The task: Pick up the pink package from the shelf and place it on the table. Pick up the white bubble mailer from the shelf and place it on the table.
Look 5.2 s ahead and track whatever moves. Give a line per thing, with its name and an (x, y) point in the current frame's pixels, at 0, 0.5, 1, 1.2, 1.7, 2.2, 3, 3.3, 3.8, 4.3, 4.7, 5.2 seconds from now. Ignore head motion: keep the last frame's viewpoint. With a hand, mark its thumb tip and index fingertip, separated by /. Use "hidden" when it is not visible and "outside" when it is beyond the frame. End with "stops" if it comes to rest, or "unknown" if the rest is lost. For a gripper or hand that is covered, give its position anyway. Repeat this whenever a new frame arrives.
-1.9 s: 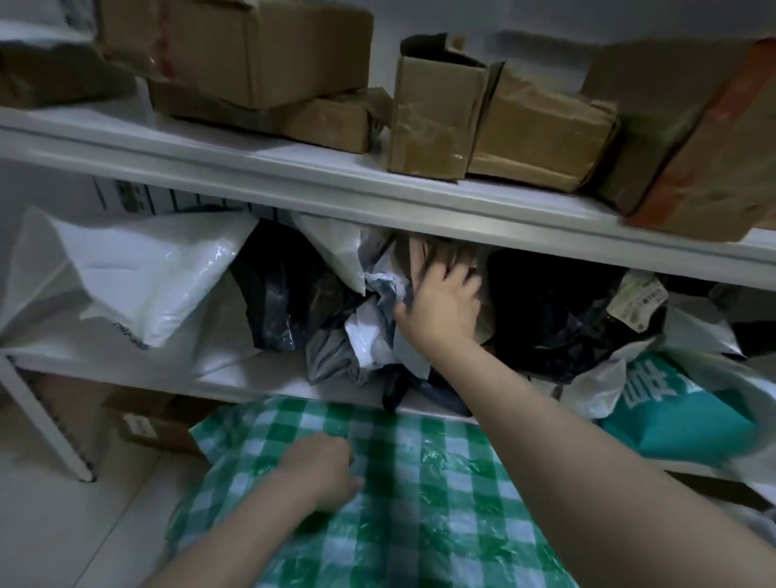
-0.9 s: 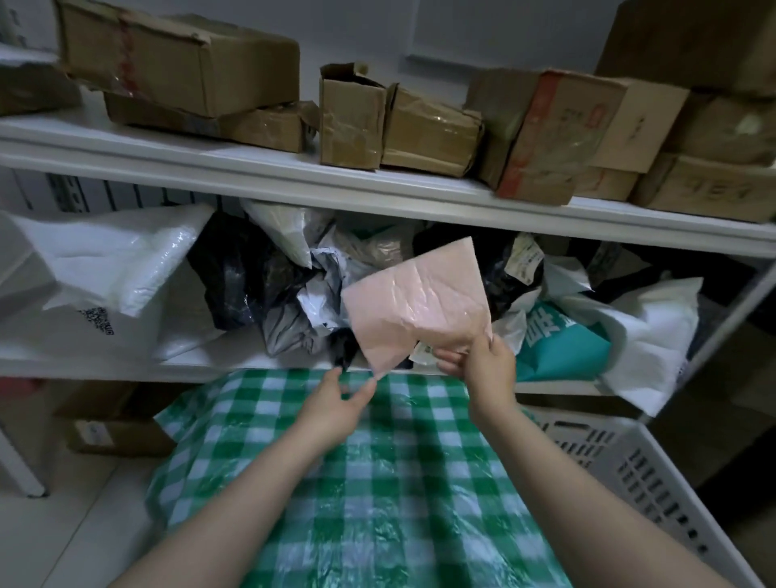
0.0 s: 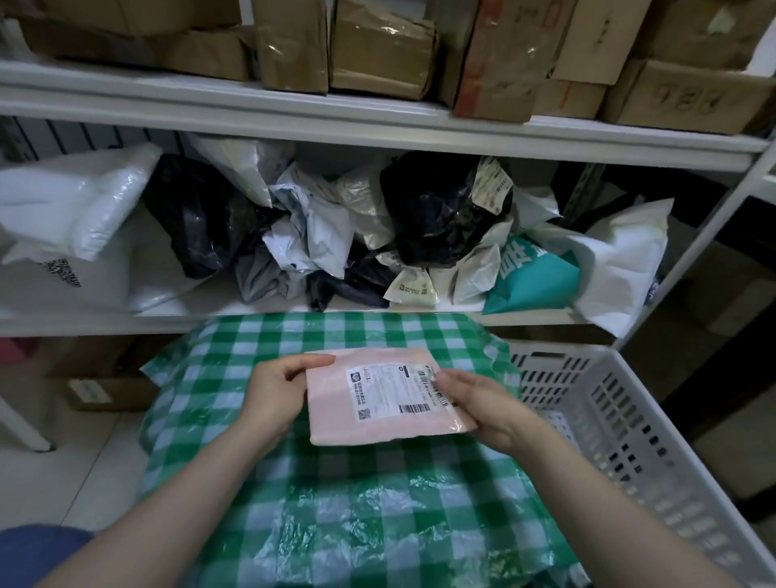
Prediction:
pink package: (386, 395) (373, 403) (369, 398) (370, 399) (371, 406) stops
white bubble mailer: (245, 165) (245, 165) (245, 165) (245, 165) (245, 165) (245, 165) (236, 161) (223, 170) (258, 200) (250, 211) (295, 257) (356, 298)
left hand: (312, 373)/(331, 361) (338, 382)/(319, 341) (364, 400)/(363, 362) (363, 400)/(364, 362) (364, 407)/(348, 361) (318, 354)/(308, 313) (260, 371)/(254, 364) (259, 372)/(256, 354) (214, 271)/(217, 277) (214, 237)/(213, 226) (245, 252)/(250, 247) (312, 265)/(320, 273)
right hand: (433, 373)/(425, 380) (414, 393)/(435, 371) (374, 397)/(384, 359) (375, 396)/(383, 360) (386, 392)/(408, 359) (362, 335)/(376, 315) (248, 198)/(248, 185) (262, 219)/(256, 211) (297, 269)/(292, 258) (328, 281)/(307, 278) (371, 250)/(354, 193) (404, 278)/(392, 260)

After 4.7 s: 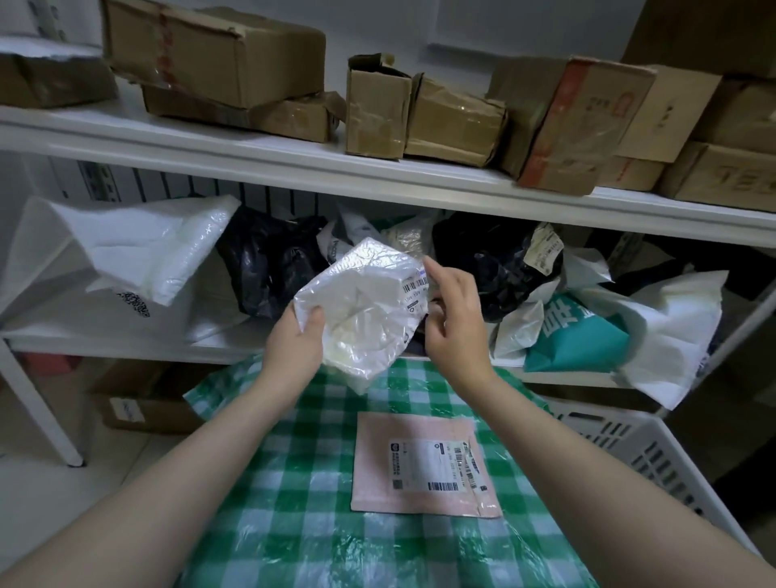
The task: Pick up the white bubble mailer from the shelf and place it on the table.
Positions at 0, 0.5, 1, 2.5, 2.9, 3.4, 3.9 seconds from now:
white bubble mailer: (361, 310) (420, 358) (418, 402) (443, 395) (436, 418) (480, 425) (470, 416)
left hand: (317, 304)/(319, 298) (383, 324)/(386, 330) (380, 373)/(373, 355) (348, 335)/(352, 350) (373, 334)/(370, 352) (428, 333)/(422, 345) (393, 342)/(378, 368)
right hand: (436, 311)/(427, 258) (469, 342)/(458, 324) (461, 375)/(459, 390) (520, 372)/(505, 385) (525, 399)/(532, 356) (464, 344)/(481, 373) (544, 341)/(540, 373)

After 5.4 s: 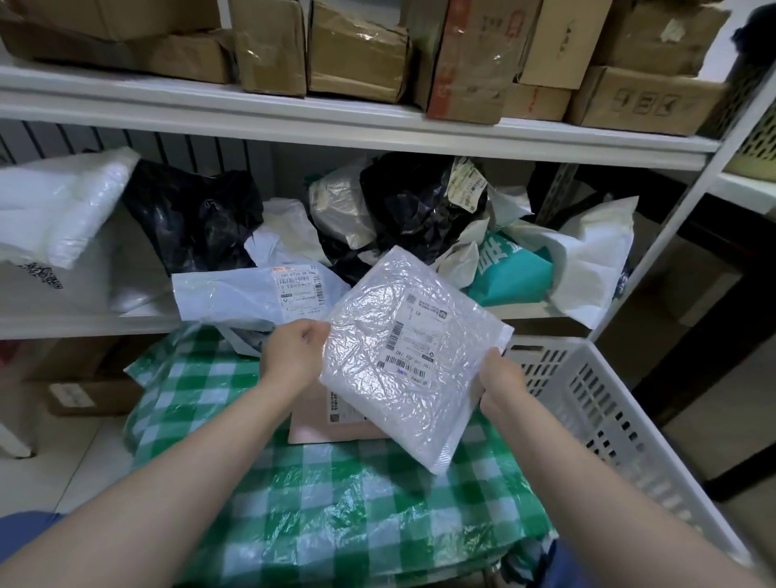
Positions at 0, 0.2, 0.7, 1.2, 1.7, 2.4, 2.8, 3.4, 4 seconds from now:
pink package: (327, 418) (327, 418) (327, 418) (327, 418) (327, 418) (327, 418) (327, 418) (327, 418) (468, 341)
white bubble mailer: (410, 355) (400, 369) (375, 415) (376, 470) (376, 472) (383, 480) (380, 474) (353, 469) (351, 470)
left hand: (323, 318)/(327, 333) (338, 310)/(343, 331) (312, 315)/(306, 308) (378, 413)/(375, 381) (380, 424)/(374, 387) (385, 465)/(372, 412) (379, 451)/(355, 406) (342, 423)/(319, 387) (338, 428)/(314, 393)

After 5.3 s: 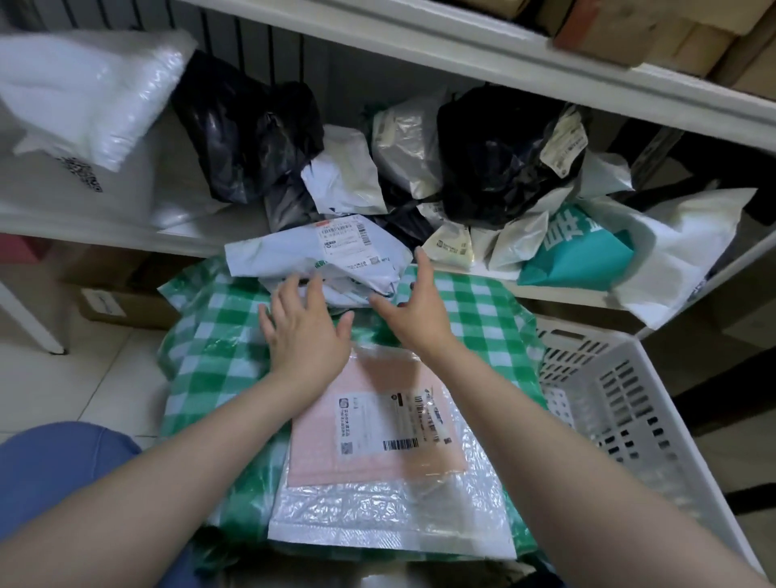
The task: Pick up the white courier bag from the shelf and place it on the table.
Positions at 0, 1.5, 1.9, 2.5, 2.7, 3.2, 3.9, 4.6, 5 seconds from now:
white courier bag with green print: (327, 257) (428, 372) (426, 359) (421, 346) (424, 329) (413, 309) (479, 240) (494, 289) (452, 323)
left hand: (346, 307)/(314, 268) (339, 302)/(318, 343) (376, 281)/(354, 301) (393, 225)/(398, 239) (387, 212)/(398, 219) (402, 203)/(410, 220) (380, 207)/(391, 202) (324, 259)/(344, 226) (295, 172)/(302, 171)
right hand: (373, 295)/(414, 250) (503, 369)/(502, 377) (503, 368)/(494, 361) (501, 317)/(478, 305) (532, 252)/(485, 277) (484, 241)/(473, 242) (533, 256)/(533, 254) (654, 287)/(650, 277) (611, 269)/(614, 292)

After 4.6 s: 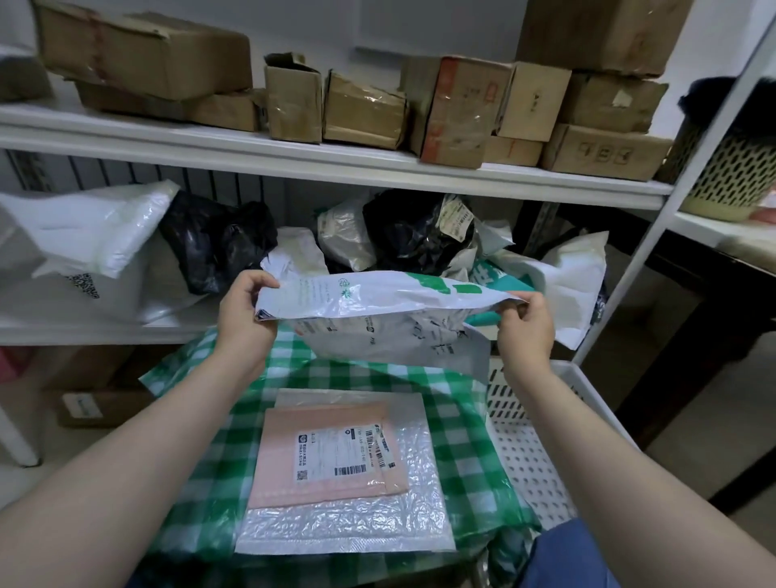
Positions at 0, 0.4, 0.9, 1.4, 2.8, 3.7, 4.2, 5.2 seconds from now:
white courier bag with green print: (388, 315) (366, 345) (345, 414) (356, 405) (365, 411) (350, 416) (347, 422) (362, 411)
left hand: (273, 315)/(282, 288) (248, 259)/(253, 258) (397, 280)/(382, 242) (377, 259)/(376, 271) (366, 409)/(352, 386) (341, 424)/(330, 402) (341, 377)/(332, 352) (318, 405)/(319, 393)
right hand: (509, 303)/(503, 296) (479, 295)/(484, 310) (426, 298)/(424, 298) (392, 333)/(416, 316) (450, 388)/(464, 370) (387, 432)/(410, 411) (355, 379)/(368, 357) outside/(319, 502)

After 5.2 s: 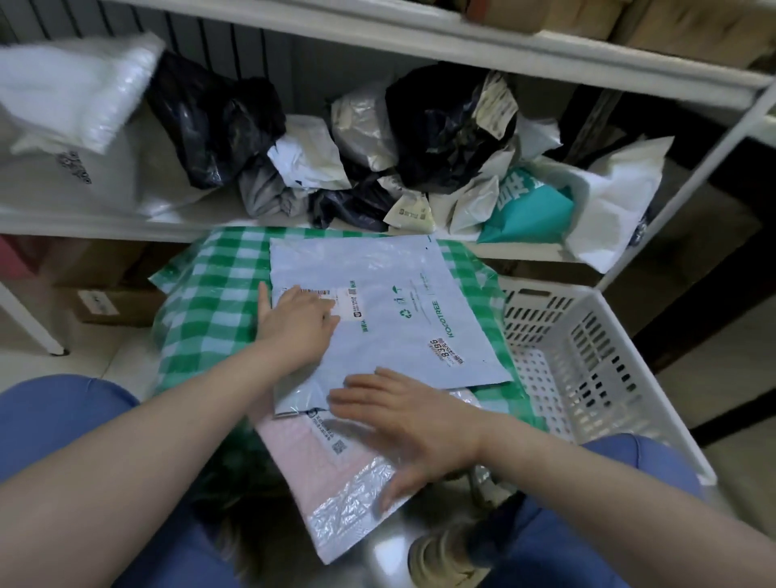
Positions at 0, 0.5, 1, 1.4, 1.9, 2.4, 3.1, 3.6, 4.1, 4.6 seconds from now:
pink package: (318, 446) (332, 358) (352, 250) (353, 307) (396, 299) (551, 305) (559, 356) (533, 377) (540, 368) hidden
white bubble mailer: (352, 503) (372, 389) (355, 287) (364, 353) (406, 350) (544, 352) (545, 378) (510, 396) (537, 393) hidden
white courier bag with green print: (378, 318) (365, 288) (369, 339) (369, 382) (417, 381) (542, 361) (600, 362) (573, 401) (554, 412) hidden
left hand: (332, 308)/(333, 298) (299, 311)/(302, 330) (266, 292)/(283, 303) (311, 281)/(275, 298) (357, 293)/(344, 273) (523, 278)/(513, 250) (528, 348)/(528, 343) (507, 354)/(505, 358) (476, 291)/(473, 264) (324, 276)/(317, 265)
right hand: (377, 490)/(335, 399) (407, 338)/(391, 344) (392, 293)/(375, 264) (408, 295)/(425, 282) (447, 286)/(472, 301) (572, 337)/(567, 343) (542, 400)/(539, 403) (520, 402)/(520, 412) (529, 305)/(522, 303) (378, 215)/(372, 208)

